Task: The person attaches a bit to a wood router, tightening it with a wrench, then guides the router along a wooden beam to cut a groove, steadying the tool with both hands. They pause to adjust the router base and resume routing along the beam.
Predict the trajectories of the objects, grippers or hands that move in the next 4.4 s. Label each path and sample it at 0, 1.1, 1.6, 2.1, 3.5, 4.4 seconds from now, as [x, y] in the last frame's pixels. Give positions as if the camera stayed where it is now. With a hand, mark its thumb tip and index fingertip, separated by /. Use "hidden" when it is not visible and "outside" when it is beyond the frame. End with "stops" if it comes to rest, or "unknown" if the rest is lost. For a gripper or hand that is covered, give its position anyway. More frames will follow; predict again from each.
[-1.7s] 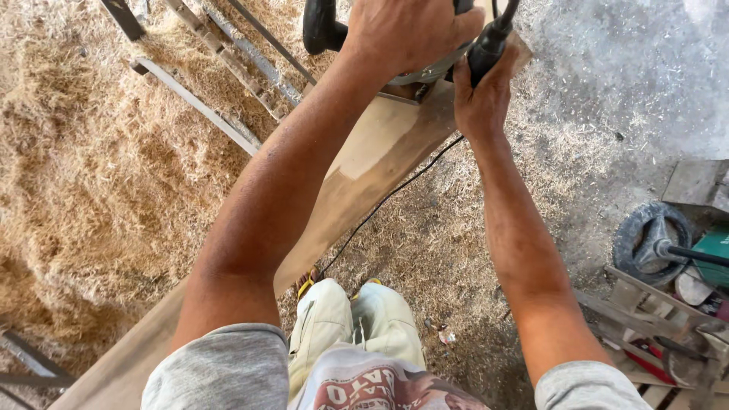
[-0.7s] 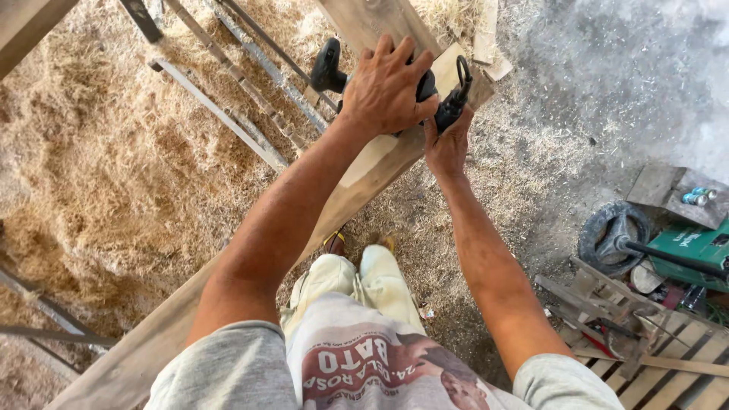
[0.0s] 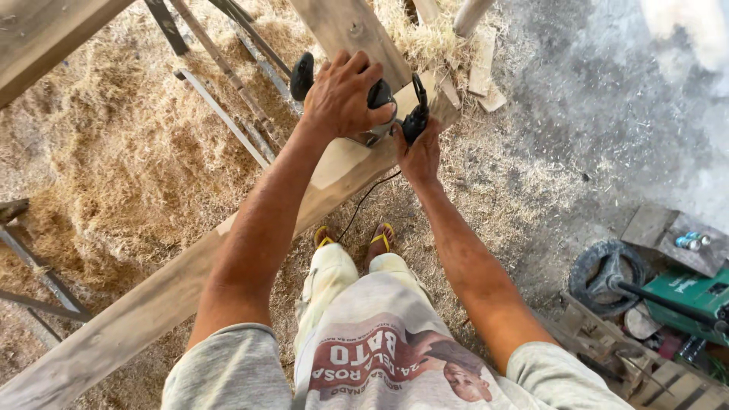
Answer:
gray-green plunge router with black handles and base: [359, 102] [382, 82] [407, 98] [405, 102] [391, 103] [392, 139]
left hand: [393, 109]/[379, 72] [340, 61]/[328, 77] [368, 77]/[350, 79] [369, 76]/[347, 85] [352, 93]/[337, 109] [332, 115]/[339, 133]
right hand: [390, 112]/[421, 98] [423, 87]/[437, 90] [449, 104]/[461, 105] [446, 106]/[459, 107] [431, 102]/[440, 109] [440, 112]/[439, 126]

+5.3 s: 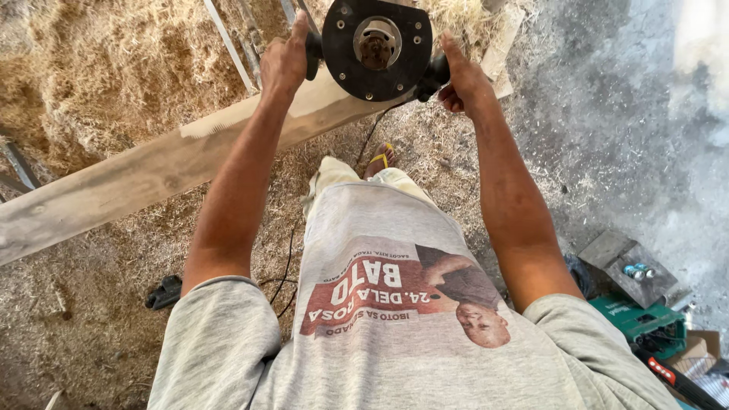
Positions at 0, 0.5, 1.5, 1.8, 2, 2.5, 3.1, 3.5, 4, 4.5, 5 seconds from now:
gray-green plunge router with black handles and base: [377, 52] [379, 60] [359, 52] [331, 74] [313, 81] [305, 80] [309, 82] [308, 79] [308, 75] [313, 76] [320, 86]
left hand: [304, 0]/[306, 48] [314, 92]/[307, 90] [318, 21]/[325, 9] [274, 17]/[296, 5] [244, 25]/[262, 12] [240, 25]/[256, 12] [246, 23]/[269, 17] [247, 21]/[271, 19] [253, 18]/[275, 8] [288, 7]/[280, 27] [267, 28]/[273, 58]
right hand: [451, 30]/[440, 75] [415, 49]/[433, 46] [399, 99]/[397, 90] [379, 91]/[374, 80] [371, 66]/[368, 45] [345, 54]/[337, 55] [354, 59]/[345, 63] [328, 36]/[323, 35] [327, 36]/[328, 41] [342, 34]/[341, 38] [350, 95]/[356, 59]

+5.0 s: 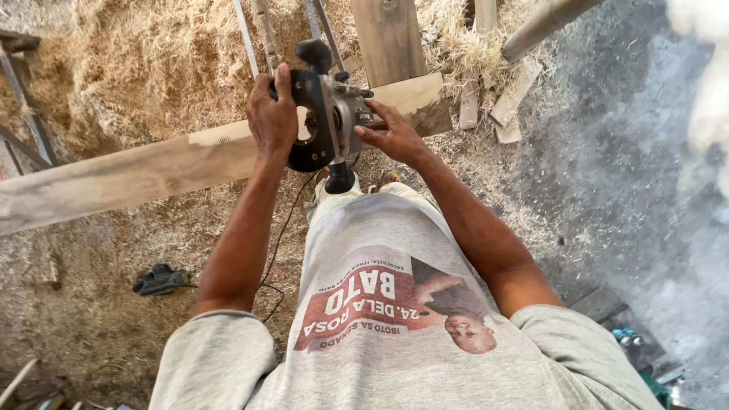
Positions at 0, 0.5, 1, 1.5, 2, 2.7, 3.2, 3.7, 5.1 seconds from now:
gray-green plunge router with black handles and base: [328, 117] [334, 121] [316, 118] [324, 119] [342, 115] [372, 128] [378, 145] stops
left hand: [285, 61]/[288, 86] [308, 56]/[302, 76] [246, 52]/[266, 73] [273, 41]/[289, 67] [316, 34]/[324, 64] [435, 111]/[414, 90] [399, 193]/[430, 134] [400, 166]/[419, 112] [385, 177]/[412, 134]
right hand: [353, 130]/[366, 95] [358, 150]/[374, 84] [341, 114]/[363, 99] [344, 105]/[352, 107] [365, 107]/[365, 118] [387, 141]/[375, 135] [396, 158]/[391, 146] [362, 175]/[401, 141] [394, 164]/[405, 146]

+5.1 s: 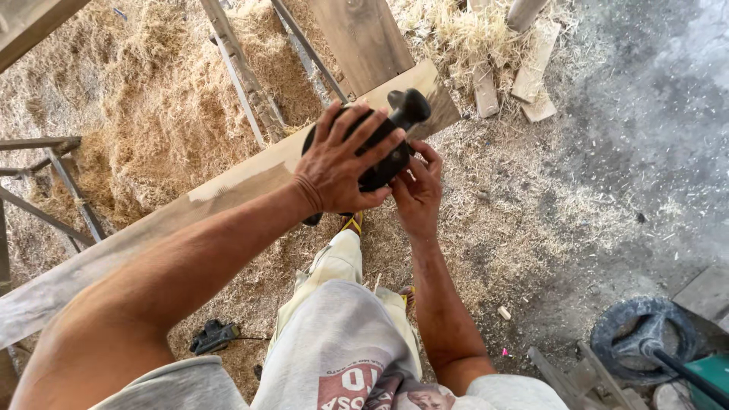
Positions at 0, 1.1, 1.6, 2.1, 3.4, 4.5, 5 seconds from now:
left hand: [383, 190]/[399, 134] [396, 203]/[366, 121] [393, 192]/[368, 114] [394, 194]/[370, 119] [395, 186]/[375, 111] [394, 190]/[374, 115] [392, 191]/[375, 117]
right hand: [391, 173]/[399, 150] [400, 173]/[404, 165] [421, 149]/[407, 147] [416, 152]/[410, 145] [414, 145]/[411, 138] [416, 151]/[413, 149] [411, 152]/[408, 143]

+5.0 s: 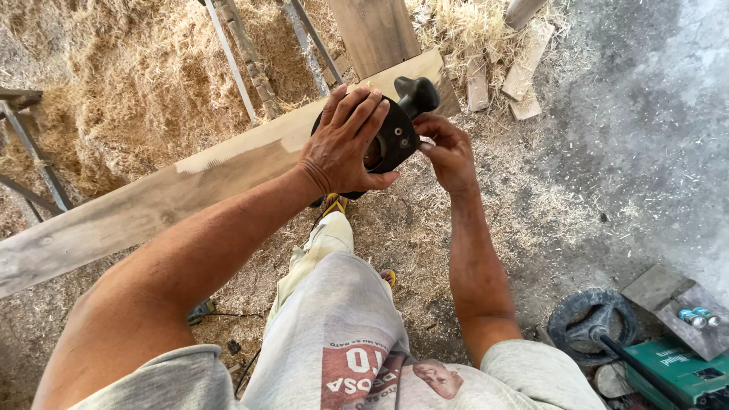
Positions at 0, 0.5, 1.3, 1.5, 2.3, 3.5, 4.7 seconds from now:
gray-green plunge router with black handles and base: [370, 137] [370, 136] [373, 132] [372, 134] [373, 132] [374, 126] [304, 117]
left hand: [392, 177]/[384, 102] [395, 175]/[385, 99] [395, 172]/[385, 98] [396, 174]/[386, 98] [398, 172]/[387, 97] [398, 145]/[378, 80] [254, 71]/[275, 80]
right hand: [414, 140]/[412, 130] [412, 143]/[410, 126] [418, 124]/[419, 131] [421, 136]/[418, 130] [421, 129]/[414, 125] [385, 134]/[392, 109] [293, 120]/[336, 80]

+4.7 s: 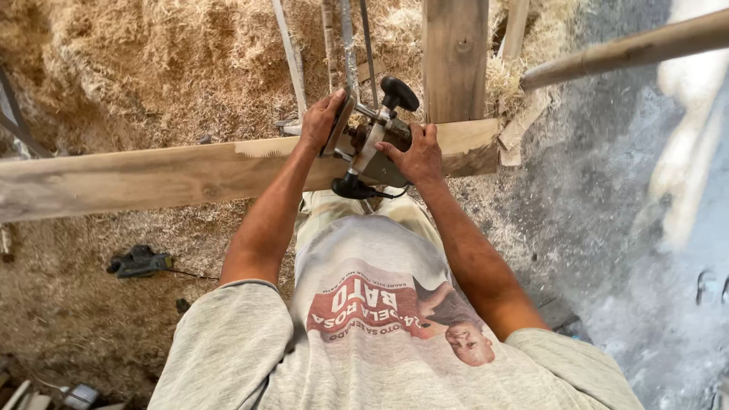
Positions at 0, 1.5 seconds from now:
left hand: [341, 86]/[348, 92] [329, 116]/[303, 110]

